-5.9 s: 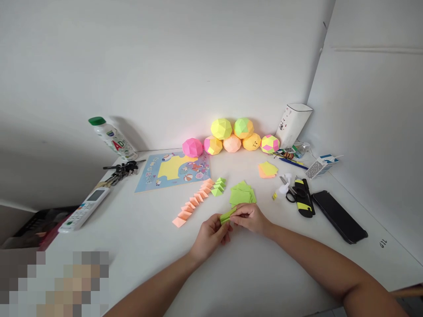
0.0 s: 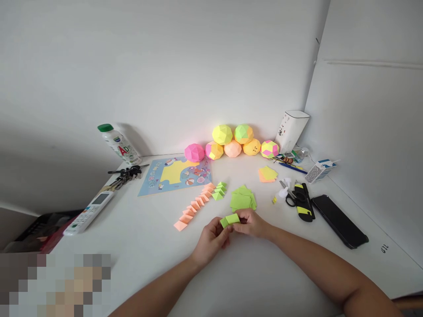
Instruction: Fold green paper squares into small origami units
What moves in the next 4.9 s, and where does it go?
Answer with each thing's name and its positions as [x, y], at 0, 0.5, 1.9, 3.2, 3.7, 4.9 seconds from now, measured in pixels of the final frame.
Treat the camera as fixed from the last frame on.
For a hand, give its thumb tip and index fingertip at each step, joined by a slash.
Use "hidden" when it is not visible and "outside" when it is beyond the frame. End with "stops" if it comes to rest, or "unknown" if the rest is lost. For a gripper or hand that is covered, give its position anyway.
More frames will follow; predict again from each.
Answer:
left hand: [231, 224]/[227, 230] [229, 222]/[228, 229] [223, 216]/[223, 222] [223, 215]/[224, 222] [225, 216]/[226, 223] [229, 221]/[229, 227]
right hand: [231, 227]/[234, 228] [232, 226]/[240, 232] [230, 234]/[225, 222] [230, 233]/[225, 224] [230, 228]/[228, 228] [228, 225]/[233, 227]

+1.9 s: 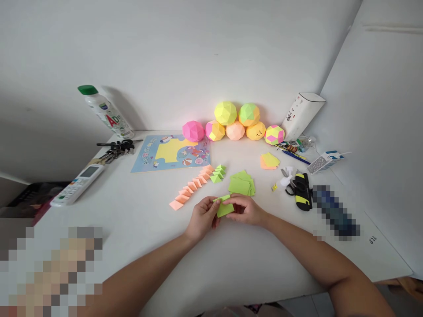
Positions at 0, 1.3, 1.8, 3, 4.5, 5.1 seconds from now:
left hand: [222, 200]/[221, 205] [222, 199]/[222, 205] [224, 200]/[224, 207] [227, 205]/[227, 211] [227, 206]/[225, 213] [225, 204]/[224, 209]
right hand: [227, 218]/[223, 206] [227, 216]/[223, 208] [228, 211]/[226, 211] [227, 209]/[230, 211] [227, 211]/[229, 212] [228, 207]/[227, 205]

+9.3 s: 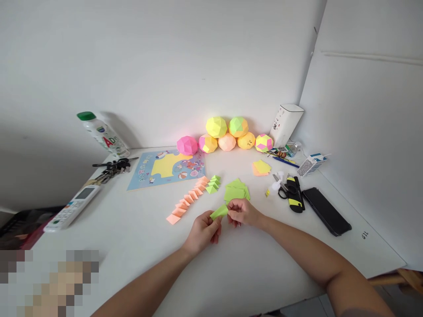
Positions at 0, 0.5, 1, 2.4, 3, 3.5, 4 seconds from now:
right hand: [228, 216]/[231, 214] [228, 215]/[231, 216] [226, 217]/[231, 217] [224, 215]/[224, 215] [224, 218]/[224, 217] [226, 217]/[223, 215] [226, 216]/[222, 214]

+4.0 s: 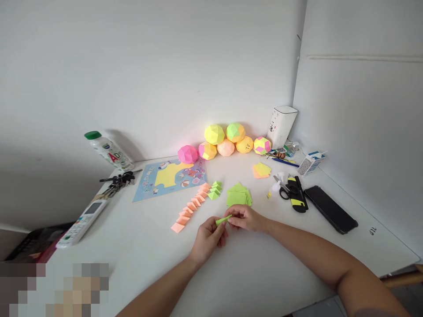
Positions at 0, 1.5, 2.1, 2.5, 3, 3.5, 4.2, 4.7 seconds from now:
left hand: [226, 220]/[225, 227] [225, 222]/[222, 219] [226, 222]/[223, 218] [227, 223]/[228, 221] [222, 217]/[222, 225] [224, 221]/[218, 221] [222, 221]/[220, 218] [222, 219]/[223, 224]
right hand: [228, 220]/[225, 219] [227, 220]/[226, 218] [227, 220]/[227, 217] [227, 221]/[230, 221] [227, 221]/[224, 211] [227, 220]/[235, 222] stops

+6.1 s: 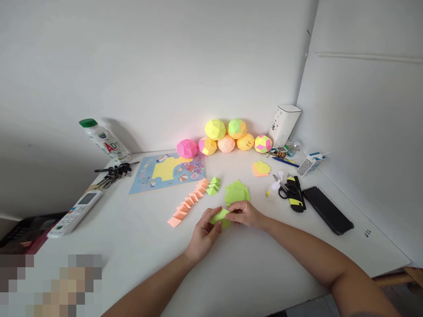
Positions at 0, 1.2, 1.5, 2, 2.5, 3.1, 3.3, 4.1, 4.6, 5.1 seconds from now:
green origami paper square: [221, 217] [222, 218] [222, 219] [224, 219] [222, 220] [222, 219] [223, 219] [226, 223] stops
left hand: [221, 222]/[222, 209] [223, 219]/[225, 219] [223, 219]/[224, 223] [223, 219]/[223, 224] [225, 220]/[222, 225] [224, 217]/[221, 215] [223, 217]/[220, 216] [221, 216]/[216, 221] [224, 217]/[221, 222] [223, 219]/[220, 224]
right hand: [226, 217]/[227, 219] [226, 215]/[225, 214] [226, 213]/[225, 214] [228, 211]/[227, 215] [226, 215]/[225, 219] [225, 216]/[221, 214] [225, 216]/[221, 216] [225, 217]/[222, 219] [224, 218]/[223, 221] [225, 218]/[227, 222]

